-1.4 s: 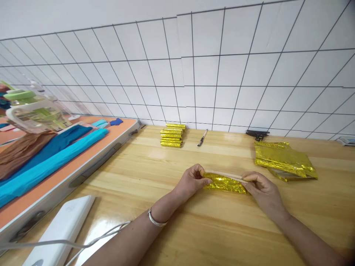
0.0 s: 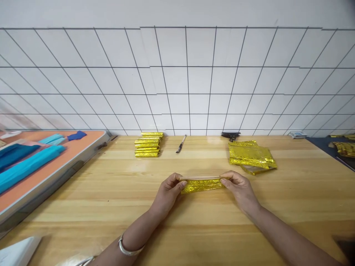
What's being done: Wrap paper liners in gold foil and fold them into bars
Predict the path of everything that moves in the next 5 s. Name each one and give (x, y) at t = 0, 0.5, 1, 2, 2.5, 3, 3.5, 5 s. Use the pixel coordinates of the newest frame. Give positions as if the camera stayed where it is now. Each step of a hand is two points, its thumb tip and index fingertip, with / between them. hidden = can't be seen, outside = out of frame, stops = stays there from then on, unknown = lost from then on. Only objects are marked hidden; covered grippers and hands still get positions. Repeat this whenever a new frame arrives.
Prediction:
gold foil sheet with paper liner: (202, 184) (202, 183) (204, 185) (203, 193) (205, 194) (206, 193) (206, 193) (197, 184)
left hand: (187, 182)/(184, 184) (184, 183)/(184, 185) (182, 178)/(181, 187) (184, 185)/(180, 189) (189, 196)/(190, 200) (198, 206)/(205, 201) (204, 227)/(211, 202) (192, 214)/(196, 191)
right hand: (223, 181)/(222, 179) (224, 182)/(224, 178) (225, 179)/(224, 180) (219, 185)/(222, 188) (220, 185)/(221, 186) (220, 185)/(219, 184) (222, 185)/(218, 176) (199, 210)/(196, 187)

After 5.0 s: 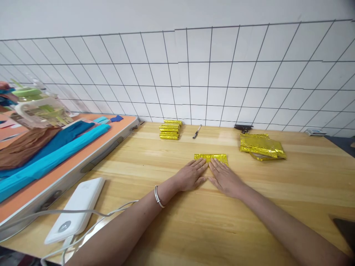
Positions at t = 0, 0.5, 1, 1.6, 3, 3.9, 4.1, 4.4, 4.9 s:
gold foil sheet with paper liner: (211, 160) (211, 161) (210, 163) (209, 160) (218, 158) (210, 159) (210, 155) stops
left hand: (206, 179)/(210, 164) (199, 178)/(201, 167) (205, 154)/(204, 155) (201, 144)/(202, 144) (212, 159)/(215, 149) (209, 164)/(211, 152) (209, 160)/(209, 147) (210, 158)/(213, 148) (208, 160)/(212, 151)
right hand: (211, 178)/(209, 162) (223, 178)/(221, 167) (212, 155)/(215, 153) (217, 145)/(218, 146) (207, 152)/(208, 149) (214, 160)/(215, 149) (216, 154)/(217, 144) (214, 154)/(212, 145) (212, 157)/(212, 147)

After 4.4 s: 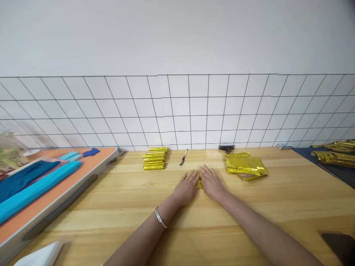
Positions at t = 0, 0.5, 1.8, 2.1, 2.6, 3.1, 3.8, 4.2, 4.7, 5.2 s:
left hand: (198, 186)/(201, 174) (197, 188)/(200, 177) (197, 189)/(199, 177) (196, 189)/(198, 177) (195, 189)/(196, 177) (193, 187)/(195, 177) (192, 187)/(193, 176) (193, 190)/(197, 176) (192, 190)/(197, 178) (195, 197)/(194, 178)
right hand: (203, 180)/(200, 171) (201, 185)/(199, 173) (204, 190)/(203, 175) (204, 189)/(203, 176) (203, 189)/(202, 175) (204, 187)/(202, 176) (204, 185)/(199, 177) (205, 186)/(200, 177) (203, 187)/(198, 176) (200, 195)/(196, 179)

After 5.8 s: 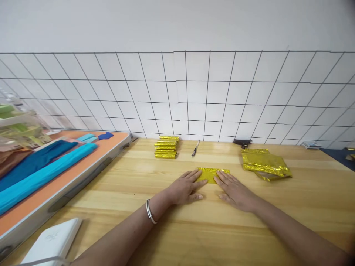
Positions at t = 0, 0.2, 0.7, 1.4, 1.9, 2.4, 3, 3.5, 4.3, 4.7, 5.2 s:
gold foil sheet with paper liner: (210, 175) (213, 177) (214, 176) (211, 176) (214, 176) (217, 178) (216, 177) (215, 176) (214, 175) (216, 178) (214, 174)
left hand: (202, 200)/(208, 181) (202, 198)/(207, 182) (210, 174)/(213, 168) (210, 180)/(211, 168) (213, 180)/(211, 165) (220, 186)/(220, 171) (212, 189)/(212, 170) (208, 181)/(210, 171) (205, 182)/(201, 167) (201, 175)/(201, 173) (199, 184)/(201, 186)
right hand: (221, 198)/(216, 179) (226, 199)/(221, 179) (212, 173)/(210, 166) (212, 180)/(212, 167) (222, 180)/(221, 168) (218, 172)/(217, 164) (206, 178)/(207, 166) (222, 183)/(220, 170) (230, 178)/(228, 166) (231, 176)/(228, 164) (233, 184)/(229, 182)

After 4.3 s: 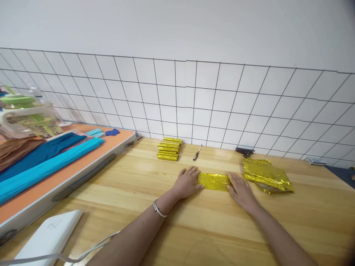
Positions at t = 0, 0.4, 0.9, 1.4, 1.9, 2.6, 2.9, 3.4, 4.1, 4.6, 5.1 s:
gold foil sheet with paper liner: (214, 181) (216, 185) (214, 181) (215, 191) (213, 186) (213, 185) (213, 184) (214, 191) (214, 184) stops
left hand: (204, 187)/(202, 172) (201, 180)/(202, 178) (199, 190)/(200, 191) (197, 195)/(197, 197) (198, 186)/(197, 187) (212, 214)/(216, 195) (212, 214)/(215, 195) (205, 210)/(208, 196) (208, 190)/(206, 191) (208, 193)/(207, 194) (207, 191)/(209, 189)
right hand: (229, 186)/(228, 174) (231, 184)/(229, 172) (233, 193)/(229, 190) (228, 198)/(226, 200) (224, 189)/(223, 191) (223, 187)/(224, 189) (226, 190)/(224, 184) (226, 211)/(221, 196) (226, 179)/(228, 165) (226, 184)/(220, 183) (222, 190)/(218, 183)

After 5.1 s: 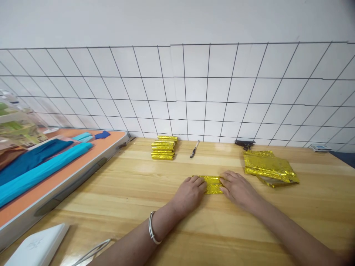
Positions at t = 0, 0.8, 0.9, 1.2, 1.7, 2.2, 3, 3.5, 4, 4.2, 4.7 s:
gold foil sheet with paper liner: (212, 185) (208, 183) (208, 185) (206, 186) (206, 190) (207, 194) (207, 189) (207, 190) (206, 189) (207, 189) (207, 185)
left hand: (206, 190)/(208, 187) (214, 225)/(209, 191) (213, 226)/(208, 192) (202, 226)/(205, 194) (216, 231)/(213, 207) (218, 243)/(217, 210) (222, 230)/(220, 203) (213, 234)/(211, 200) (215, 237)/(214, 204) (214, 237)/(214, 204) (215, 239)/(214, 204)
right hand: (221, 187)/(218, 180) (211, 195)/(208, 180) (210, 197)/(209, 179) (214, 194)/(212, 176) (208, 178)/(204, 172) (201, 189)/(194, 176) (195, 175)/(191, 163) (195, 175)/(191, 163) unknown

